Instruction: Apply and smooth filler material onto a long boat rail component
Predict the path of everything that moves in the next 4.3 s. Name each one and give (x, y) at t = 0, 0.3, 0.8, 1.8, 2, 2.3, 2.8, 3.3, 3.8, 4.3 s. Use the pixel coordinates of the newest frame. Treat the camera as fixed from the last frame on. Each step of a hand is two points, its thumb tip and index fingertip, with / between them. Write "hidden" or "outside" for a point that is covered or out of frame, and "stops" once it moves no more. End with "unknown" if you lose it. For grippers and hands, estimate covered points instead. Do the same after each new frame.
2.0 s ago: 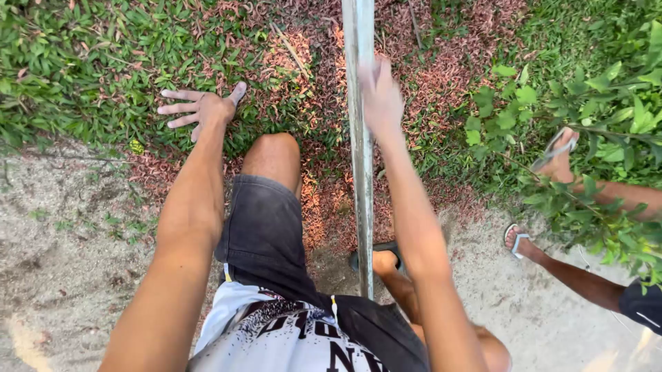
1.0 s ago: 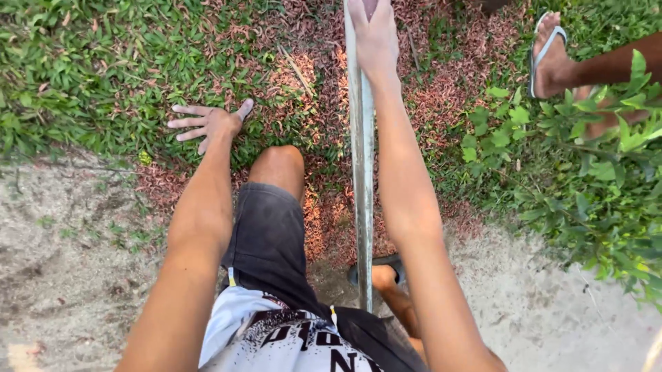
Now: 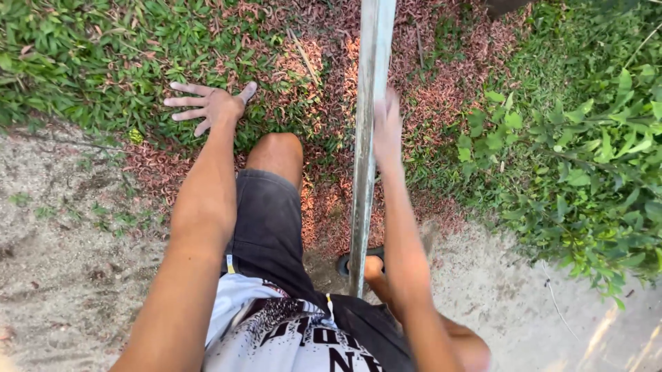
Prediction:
reddish folded sandpaper: (383, 105) (384, 96) (387, 80) (384, 145) (383, 156) outside (381, 155) (383, 156) (384, 162) (387, 149)
left hand: (253, 86)/(176, 87) (251, 86)/(176, 88) (253, 87)/(179, 88) (261, 84)/(186, 86) (263, 84)/(187, 86) (257, 84)/(181, 86) (252, 82)/(176, 81) (258, 85)/(181, 84) (249, 104)/(178, 95) (74, 55)/outside
right hand: (379, 94)/(387, 87) (366, 218)/(371, 205) (387, 73)/(375, 64) (384, 166)/(374, 153) (379, 151)/(378, 141) outside (377, 147)/(383, 143) (368, 152)/(376, 149) (375, 163)/(395, 138) (385, 145)/(391, 132)

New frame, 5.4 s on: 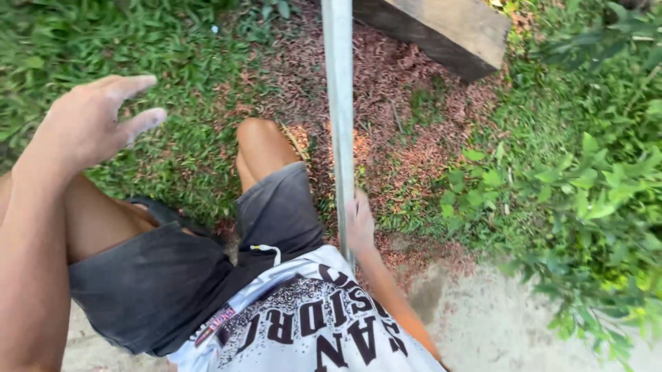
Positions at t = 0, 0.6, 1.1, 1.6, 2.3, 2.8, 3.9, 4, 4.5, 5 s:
reddish folded sandpaper: (356, 204) (354, 227) (353, 245) (352, 198) (349, 122) (355, 244) (356, 255) (356, 211) (346, 62) (347, 56)
left hand: (161, 118)/(150, 79) (134, 169)/(129, 149) (136, 102)/(83, 79) (186, 125)/(181, 109) (336, 143)/(336, 132) (325, 151)/(332, 143) (321, 143)/(334, 144) (319, 145)/(333, 146) (315, 152)/(331, 147) (315, 155)/(329, 146)
right hand: (354, 200)/(355, 190) (348, 53)/(352, 35) (349, 239)/(361, 227) unknown

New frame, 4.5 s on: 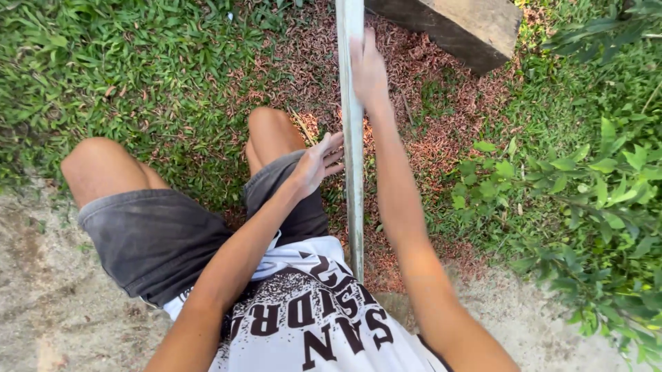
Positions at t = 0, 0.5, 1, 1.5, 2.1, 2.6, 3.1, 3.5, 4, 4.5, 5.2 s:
reddish folded sandpaper: (362, 44) (363, 38) (361, 130) (363, 124) (364, 117) (365, 63) (364, 116) (364, 18) (364, 192) (358, 1) (372, 54)
left hand: (328, 134)/(344, 133) (328, 137)/(342, 131) (328, 123)/(342, 130) (328, 130)/(341, 134) (331, 127)/(343, 128) (332, 126)/(344, 135) (330, 123)/(343, 129) (330, 134)/(342, 137) (332, 135)/(347, 131) (253, 112)/(272, 107) (237, 150)/(233, 144)
right hand: (358, 39)/(360, 36) (358, 38)/(358, 44) (350, 118)/(354, 116) (346, 27)/(355, 10) (354, 112)/(357, 122) (354, 60)/(357, 52) (356, 108)/(360, 113) (350, 30)/(357, 15) (358, 187)/(369, 175) outside (364, 48)/(371, 45)

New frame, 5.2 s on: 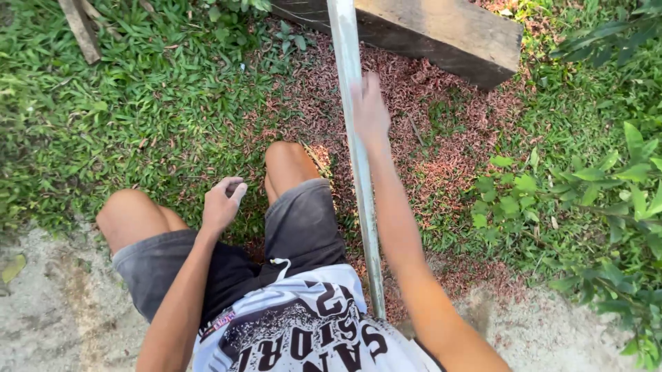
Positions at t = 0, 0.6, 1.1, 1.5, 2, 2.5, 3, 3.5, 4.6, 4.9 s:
reddish folded sandpaper: (363, 87) (372, 192) (362, 62) (365, 96) (373, 189) (364, 121) (384, 259) outside outside (360, 140)
left hand: (245, 186)/(242, 181) (240, 178)/(220, 164) (258, 191)/(235, 166) (230, 173)/(199, 144) (233, 178)/(204, 144) (226, 176)/(203, 145) (198, 111)/(157, 105) (192, 98)/(153, 93) (186, 95)/(146, 91) (191, 100)/(152, 96)
right hand: (353, 83)/(363, 78) (365, 189)/(377, 177) (354, 63)/(361, 56) (353, 91)/(369, 80) (359, 186)/(372, 176) (358, 121)/(369, 103) (382, 259)/(391, 245) outside outside (352, 139)/(365, 125)

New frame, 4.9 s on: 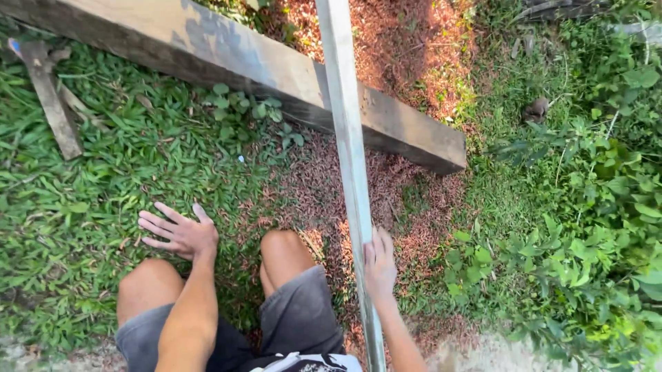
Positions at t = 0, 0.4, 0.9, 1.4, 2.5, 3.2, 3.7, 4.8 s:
reddish folded sandpaper: (373, 244) (394, 326) (377, 246) (377, 249) (377, 247) (353, 165) (353, 123) outside
left hand: (196, 206)/(155, 206) (203, 217)/(155, 215) (70, 251)/(44, 244) (39, 368)/(14, 353) outside outside outside outside
right hand: (367, 243)/(375, 230) (393, 317)/(394, 310) (365, 261)/(374, 238) (368, 265)/(377, 239) (371, 238)/(380, 231) (342, 171)/(352, 156) (346, 129)/(350, 110) outside

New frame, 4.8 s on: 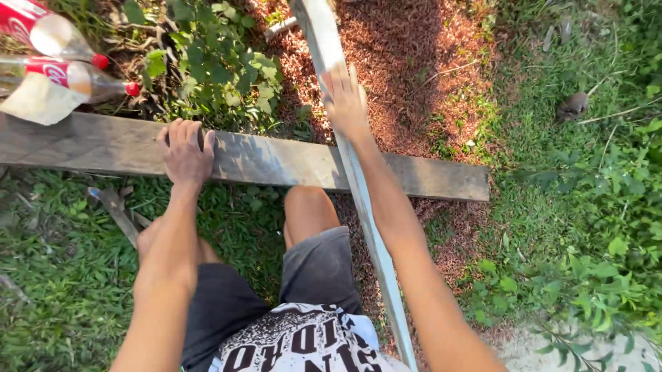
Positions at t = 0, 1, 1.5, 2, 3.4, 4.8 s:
reddish folded sandpaper: (334, 80) (333, 77) (394, 310) hidden (388, 291) (341, 125)
right hand: (325, 101)/(333, 72) (319, 101)/(337, 61) (376, 315)/(392, 295) unknown

